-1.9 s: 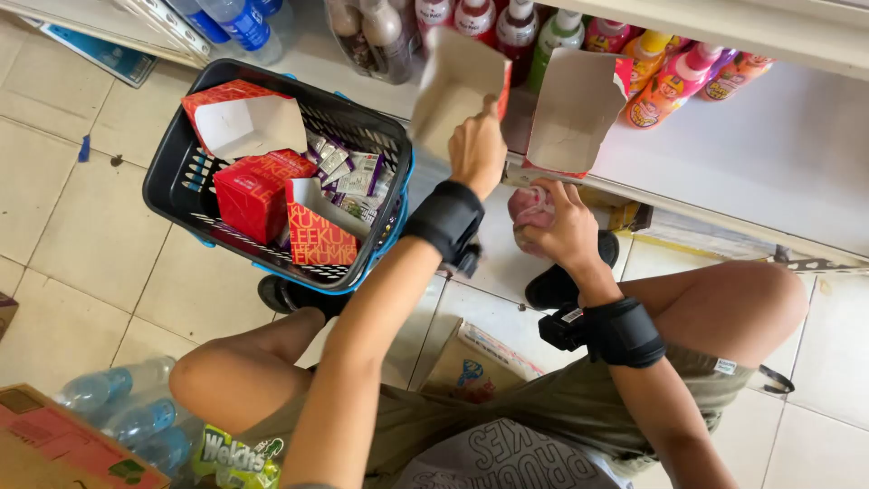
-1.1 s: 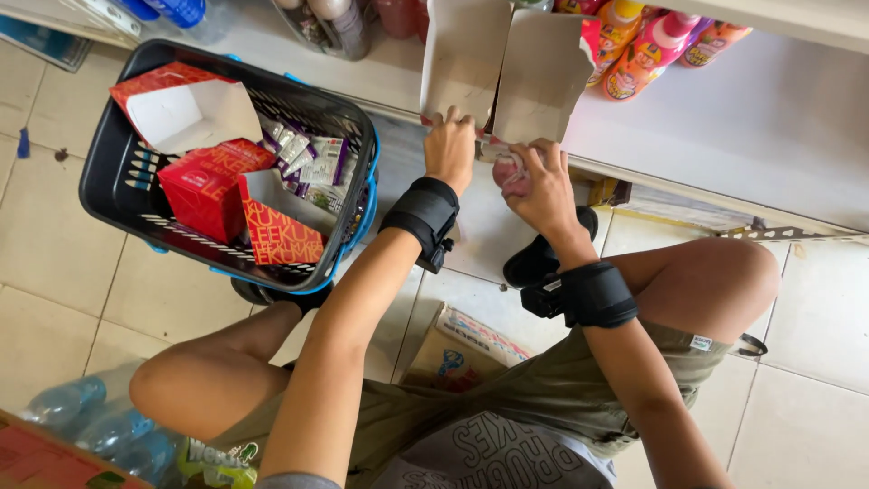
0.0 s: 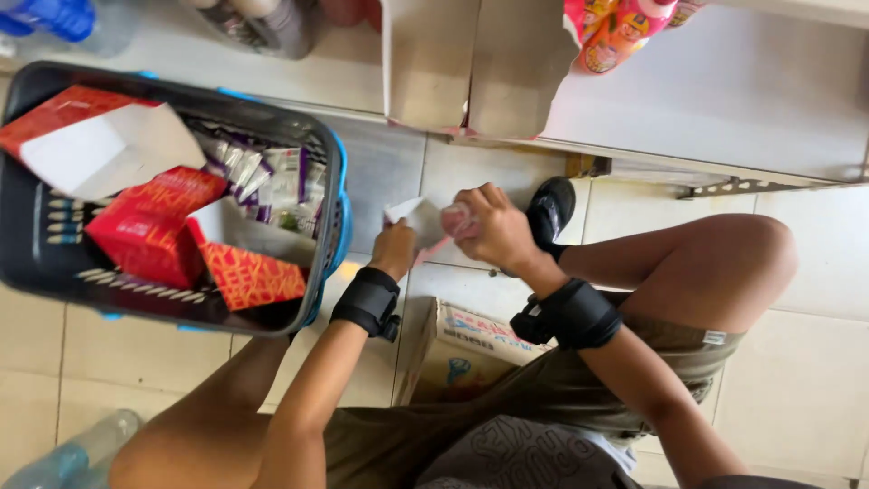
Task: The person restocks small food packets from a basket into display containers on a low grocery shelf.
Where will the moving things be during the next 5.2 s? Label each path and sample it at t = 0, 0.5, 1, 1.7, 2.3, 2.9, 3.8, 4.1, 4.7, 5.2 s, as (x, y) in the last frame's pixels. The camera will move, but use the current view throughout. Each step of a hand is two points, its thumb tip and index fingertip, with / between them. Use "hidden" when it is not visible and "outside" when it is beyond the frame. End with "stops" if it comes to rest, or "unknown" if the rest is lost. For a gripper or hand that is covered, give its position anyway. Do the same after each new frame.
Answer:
pink cloth: (459, 221) (493, 236) (677, 132) (673, 129) (504, 213) (464, 168) (458, 166) (459, 168) (457, 174) (423, 215)
red cardboard display box: (414, 224) (463, 242) (669, 75) (657, 67) (637, 105) stops
red cardboard display box: (248, 258) (248, 258) (248, 258) (299, 236) (373, 239) (359, 90) (358, 35) (339, 10) (364, 57) (364, 57)
red cardboard display box: (152, 224) (152, 224) (152, 224) (152, 224) (152, 224) (152, 224) (152, 224) (152, 224) (152, 224) (197, 231)
left hand: (411, 246)/(409, 245) (429, 249)/(434, 248) (284, 185)/(281, 153) (277, 216)/(276, 203) (384, 282)/(338, 214) (310, 109)/(301, 119) (380, 123)/(381, 116) (363, 101)/(366, 100) (334, 110)/(340, 97) (199, 204)/(160, 194)
right hand: (459, 241)/(455, 200) (503, 256)/(482, 205) (676, 131)/(701, 82) (665, 134)/(681, 101) (508, 225)/(497, 146) (458, 175)/(464, 108) (453, 163)/(467, 129) (454, 164)/(467, 131) (450, 175)/(456, 112) (422, 211)/(414, 166)

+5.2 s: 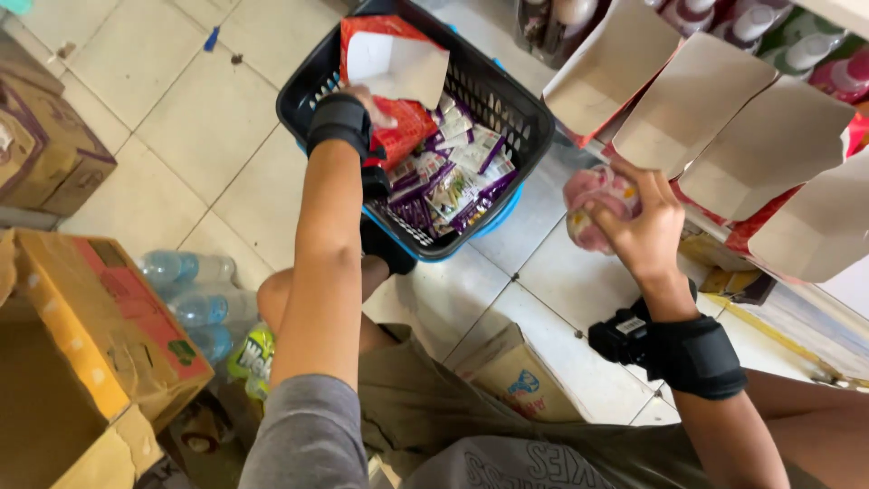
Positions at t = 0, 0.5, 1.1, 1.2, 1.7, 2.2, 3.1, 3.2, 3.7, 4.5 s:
pink cloth: (595, 206) (600, 214) (578, 232) (579, 232) (580, 237) (699, 290) (800, 331) (792, 312) (726, 303) (627, 323)
red cardboard display box: (398, 132) (407, 117) (446, 107) (439, 103) (593, 111) (855, 205) outside outside outside outside
red cardboard display box: (392, 61) (392, 61) (392, 61) (392, 61) (392, 61) (392, 61) (392, 61) (392, 61) (392, 61) (385, 36)
left hand: (392, 119)/(365, 98) (383, 73)/(353, 63) (431, 102)/(408, 52) (417, 105)/(395, 62) (480, 131)/(542, 45) (606, 165)/(665, 102) (548, 188)/(568, 164) (553, 199)/(576, 178) (556, 168)/(566, 148) (353, 36)/(352, 38)
right hand: (595, 203)/(616, 163) (593, 215)/(619, 177) (575, 235)/(585, 196) (575, 235)/(585, 197) (583, 249)/(606, 152) (683, 307)/(698, 266) (821, 301)/(825, 290) (812, 293)/(831, 277) (727, 270)/(734, 255) (620, 310)/(615, 277)

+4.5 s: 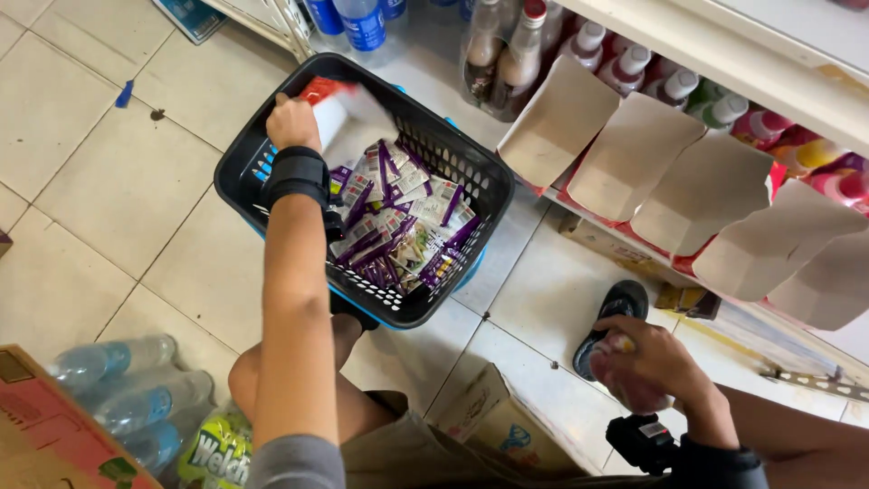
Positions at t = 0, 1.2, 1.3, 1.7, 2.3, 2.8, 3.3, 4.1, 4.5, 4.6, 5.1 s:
pink cloth: (622, 371) (584, 347) (576, 351) (590, 405) (604, 324) (549, 257) (485, 261) (508, 255) (532, 216) (486, 293) (553, 294)
red cardboard display box: (337, 111) (445, 69) stops
purple soup base packet: hidden hidden hidden (327, 189) (395, 157) (459, 223) (420, 159) (512, 208) (503, 259) (493, 245) (498, 234)
right hand: (612, 358)/(600, 324) (580, 341)/(568, 305) (576, 343)/(561, 308) (591, 394)/(572, 355) (590, 297)/(585, 256) (516, 210)/(504, 201) (467, 210)/(463, 216) (503, 257)/(525, 223) (525, 239)/(546, 212) (491, 300)/(501, 265) (543, 300)/(552, 264)

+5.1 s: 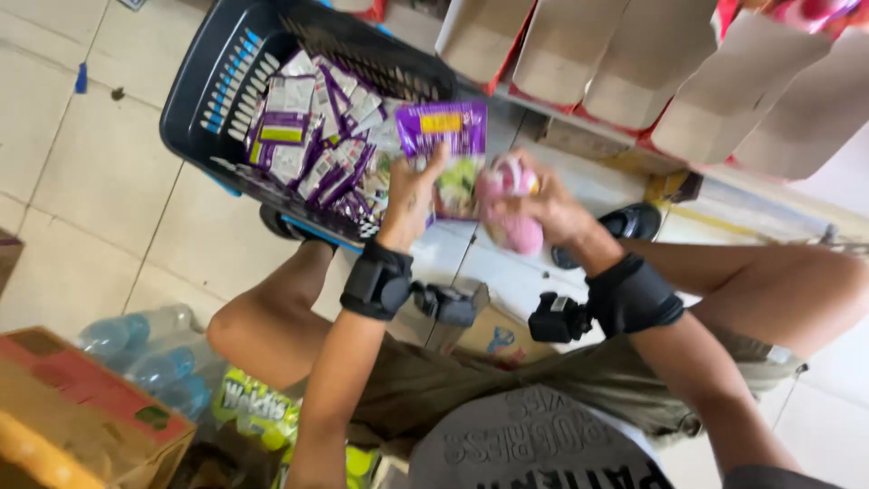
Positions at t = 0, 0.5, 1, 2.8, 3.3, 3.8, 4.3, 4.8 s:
pink cloth: (509, 204) (542, 181) (539, 215) (563, 228) (563, 221) (567, 229) (538, 259) (525, 205)
purple soup base packet: (445, 156) (471, 183) (495, 216) hidden outside outside stops
purple soup base packet: hidden hidden hidden hidden hidden hidden (283, 123) (357, 86)
left hand: (441, 150)/(446, 142) (460, 175)/(461, 177) (494, 199)/(497, 190) unknown
right hand: (500, 212)/(503, 174) (521, 203)/(527, 146) (532, 221)/(525, 166) (551, 227)/(555, 192) (550, 221)/(557, 189) (554, 228)/(557, 196) (527, 258)/(523, 228) (521, 206)/(515, 160)

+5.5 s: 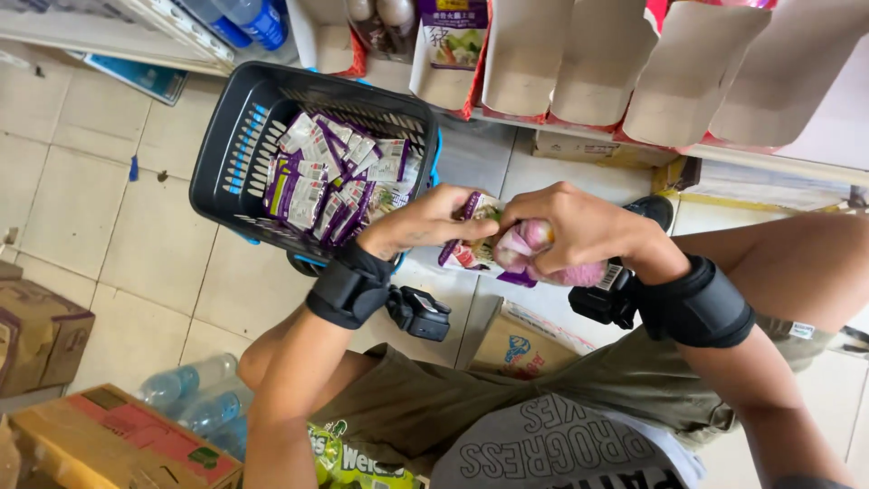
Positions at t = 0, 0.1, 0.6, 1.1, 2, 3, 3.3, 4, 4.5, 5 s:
pink cloth: (543, 253) (536, 232) (526, 151) (566, 180) (561, 28) (577, 24) (558, 39) (566, 80) (572, 114) (527, 151)
purple soup base packet: (489, 240) (484, 231) (494, 183) (511, 167) (516, 7) (543, 28) (532, 40) (534, 50) stops
purple soup base packet: hidden hidden hidden hidden hidden hidden hidden (273, 182) (302, 140) (459, 130)
left hand: (489, 214)/(498, 216) (495, 212)/(508, 204) (466, 178)/(487, 173) (478, 180)/(486, 168) (442, 196)/(434, 187) (398, 172)/(400, 172) (340, 127)/(338, 121) (294, 157)/(288, 153) (292, 142)/(285, 126) (434, 181)/(442, 150)
right hand: (540, 266)/(502, 234) (537, 248)/(511, 214) (515, 182)/(518, 142) (551, 182)/(548, 153) (557, 17)/outside (575, 18)/(576, 0) (552, 25)/outside unknown

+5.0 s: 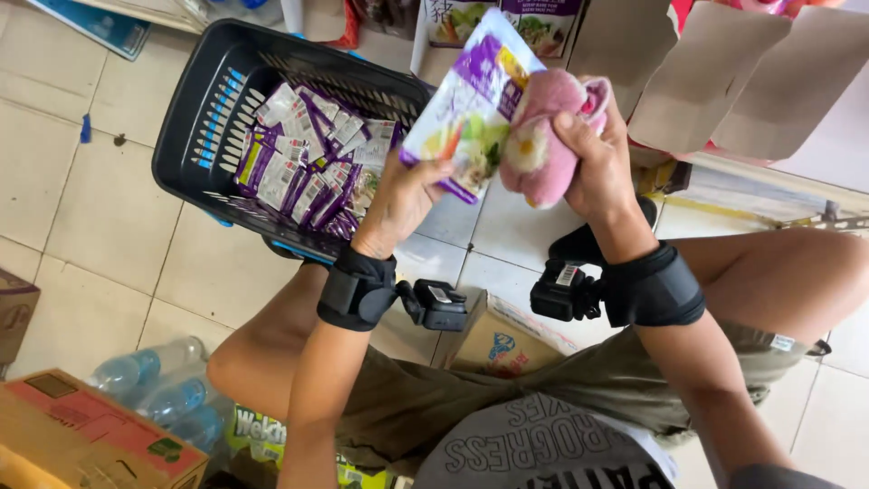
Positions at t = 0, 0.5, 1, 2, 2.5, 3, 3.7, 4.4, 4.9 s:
pink cloth: (546, 139) (489, 176) (564, 132) (544, 113) outside outside (551, 147) (522, 179) (500, 176)
purple soup base packet: (472, 109) (474, 172) (485, 161) (500, 133) (487, 27) (461, 13) (465, 22) stops
purple soup base packet: hidden hidden hidden hidden hidden hidden (276, 167) (477, 133) (475, 170)
left hand: (442, 162)/(452, 129) (445, 164)/(488, 160) (442, 160)/(483, 157) (478, 169)/(487, 139) (456, 167)/(441, 150) (324, 71)/(327, 81) (308, 173)/(299, 173) (457, 185)/(472, 164) (457, 159)/(506, 156)
right hand: (562, 115)/(569, 88) (475, 206)/(483, 151) (552, 137)/(563, 97) (524, 115)/(509, 63) outside outside (535, 150)/(552, 98) (516, 183)/(502, 135) (485, 170)/(517, 121)

